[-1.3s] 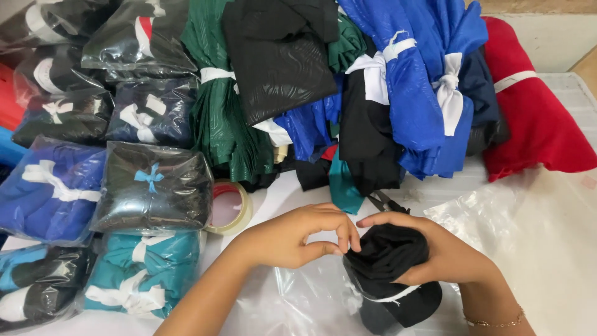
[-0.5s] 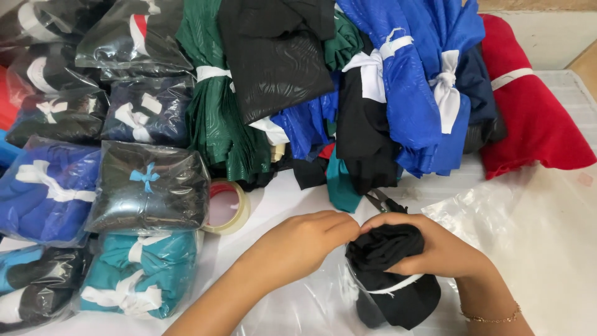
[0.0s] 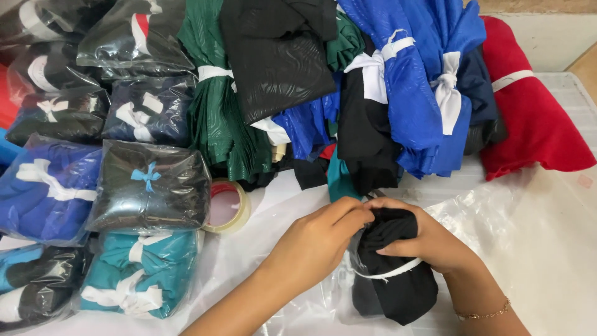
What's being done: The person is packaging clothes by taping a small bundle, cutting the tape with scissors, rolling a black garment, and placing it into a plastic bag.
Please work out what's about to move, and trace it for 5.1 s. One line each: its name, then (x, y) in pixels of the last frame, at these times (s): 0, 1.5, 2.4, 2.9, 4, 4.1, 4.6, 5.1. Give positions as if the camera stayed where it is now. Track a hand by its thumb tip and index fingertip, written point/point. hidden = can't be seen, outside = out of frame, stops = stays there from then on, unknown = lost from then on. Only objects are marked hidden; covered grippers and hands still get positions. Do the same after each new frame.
black garment bundle tied with white strip: (394, 267) (431, 262) (413, 275) (419, 272) (417, 274) (414, 273) (397, 252) (388, 243)
clear plastic bag: (308, 275) (273, 236) (272, 235) (273, 231) (268, 225) (267, 225) (272, 206) (265, 192)
left hand: (348, 230)/(366, 220) (351, 247)/(341, 249) (352, 246)/(344, 255) (344, 241)/(338, 248) (347, 239)/(344, 247) (350, 243)/(347, 250) (353, 258)/(364, 251) (349, 276)/(339, 280)
right hand: (377, 250)/(361, 212) (427, 231)/(410, 202) (396, 247)/(372, 224) (402, 243)/(380, 211) (397, 236)/(390, 208) (392, 235)/(383, 202) (388, 210)/(383, 197) (386, 198)/(416, 188)

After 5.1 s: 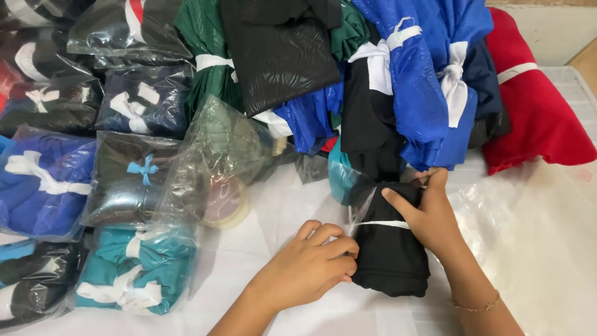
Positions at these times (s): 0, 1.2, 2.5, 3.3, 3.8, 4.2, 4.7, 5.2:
black garment bundle tied with white strip: (390, 238) (370, 221) (371, 223) (370, 225) (381, 224) (375, 229) (363, 225) (361, 219)
clear plastic bag: (266, 187) (253, 215) (245, 237) (249, 246) (251, 215) (255, 192) (246, 205) (251, 204)
left hand: (351, 272)/(341, 276) (351, 265)/(349, 274) (364, 267)/(363, 278) (365, 273)/(367, 277) (374, 274)/(377, 272) (347, 236)/(332, 242) (346, 252)/(337, 264) (348, 257)/(337, 268)
right hand: (389, 192)/(419, 183) (364, 266)/(364, 224) (376, 259)/(371, 212) (370, 220)/(370, 184) (383, 222)/(391, 160) (364, 241)/(376, 212) (360, 256)/(376, 200) (353, 250)/(368, 189)

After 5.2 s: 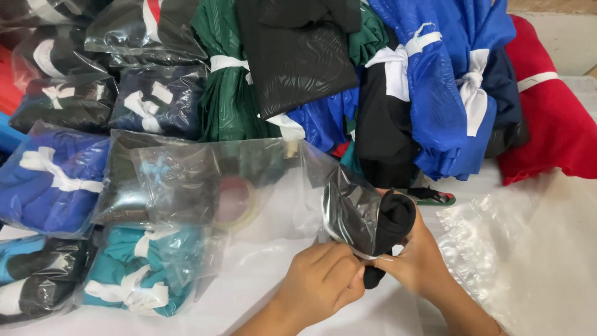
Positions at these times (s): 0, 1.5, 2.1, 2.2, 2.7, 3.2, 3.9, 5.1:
black garment bundle tied with white strip: (371, 224) (341, 218) (386, 255) (385, 258) (374, 261) (366, 260) (369, 232) (339, 254)
clear plastic bag: (261, 205) (260, 179) (341, 240) (342, 241) (348, 258) (377, 260) (384, 231) (394, 246)
left hand: (359, 264)/(347, 275) (339, 260)/(332, 267) (346, 259)/(338, 273) (347, 256)/(345, 272) (360, 265)/(343, 291) (367, 252)/(362, 272) (273, 195)/(279, 191) (312, 220)/(316, 200)
right hand: (362, 256)/(380, 194) (354, 270)/(350, 242) (429, 240)/(435, 252) (429, 244)/(433, 252) (431, 253)/(438, 262) (460, 232)/(457, 250) (447, 233)/(438, 181) unknown

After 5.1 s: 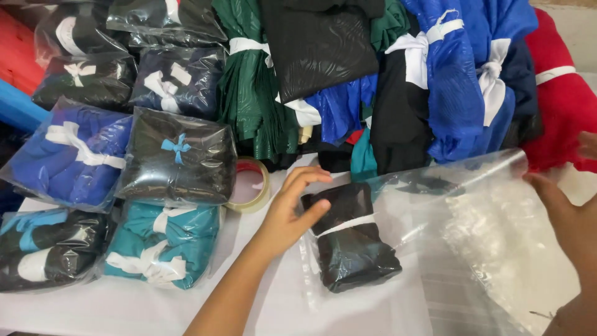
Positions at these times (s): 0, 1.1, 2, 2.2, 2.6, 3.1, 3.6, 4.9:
black garment bundle tied with white strip: (352, 235) (341, 241) (341, 243) (344, 242) (338, 242) (344, 241) (350, 284) (321, 236)
clear plastic bag: (406, 229) (397, 236) (400, 242) (398, 243) (397, 239) (404, 238) (377, 254) (343, 154)
left hand: (326, 202)/(331, 183) (294, 185)/(296, 165) (298, 184)/(301, 168) (297, 186)/(301, 170) (294, 183)/(298, 168) (316, 193)/(325, 175) (337, 220)/(335, 206) (295, 195)/(287, 192)

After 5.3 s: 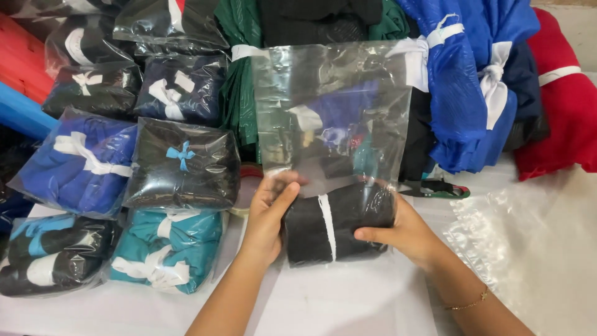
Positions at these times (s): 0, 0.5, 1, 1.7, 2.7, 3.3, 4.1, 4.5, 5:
black garment bundle tied with white strip: (338, 224) (350, 210) (339, 209) (371, 276) (354, 294) (353, 296) (356, 309) (356, 305) (357, 303)
clear plastic bag: (334, 154) (363, 130) (366, 118) (415, 215) (360, 233) (359, 240) (359, 250) (357, 247) (359, 253)
left hand: (297, 188)/(292, 179) (333, 227)/(321, 190) (332, 228)/(318, 196) (336, 218)/(336, 188) (314, 194)/(303, 191) (305, 185)/(298, 183) (309, 194)/(308, 184) (313, 174)/(318, 160) (311, 176)/(328, 175)
right hand: (352, 238)/(363, 185) (368, 222)/(383, 166) (403, 214)/(395, 196) (365, 226)/(339, 218) (398, 212)/(391, 205) (401, 195)/(403, 192) (391, 215)/(388, 198) (407, 179)/(404, 168) (410, 181)/(402, 175)

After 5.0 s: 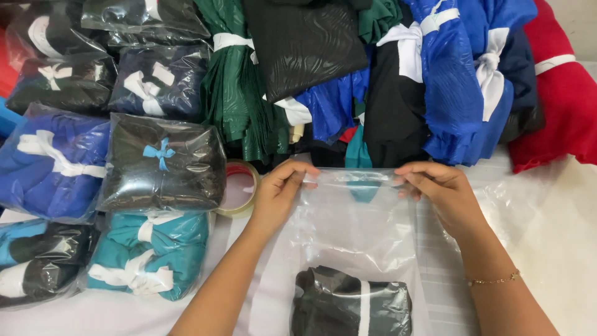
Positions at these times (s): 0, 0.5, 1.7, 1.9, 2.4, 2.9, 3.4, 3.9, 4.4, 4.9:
left hand: (303, 173)/(321, 172) (313, 185)/(325, 173) (311, 188)/(321, 178) (306, 180)/(319, 172) (306, 182)/(319, 174) (303, 182)/(316, 180) (299, 179)/(318, 179) (311, 188)/(319, 176) (312, 185)/(318, 176) (311, 190)/(328, 185)
right hand: (406, 177)/(398, 171) (405, 178)/(396, 171) (409, 188)/(403, 179) (406, 189)/(399, 177) (413, 189)/(403, 181) (411, 194)/(402, 187) (414, 193)/(403, 193) (409, 191)/(394, 190) (402, 192)/(396, 176) (405, 190)/(393, 190)

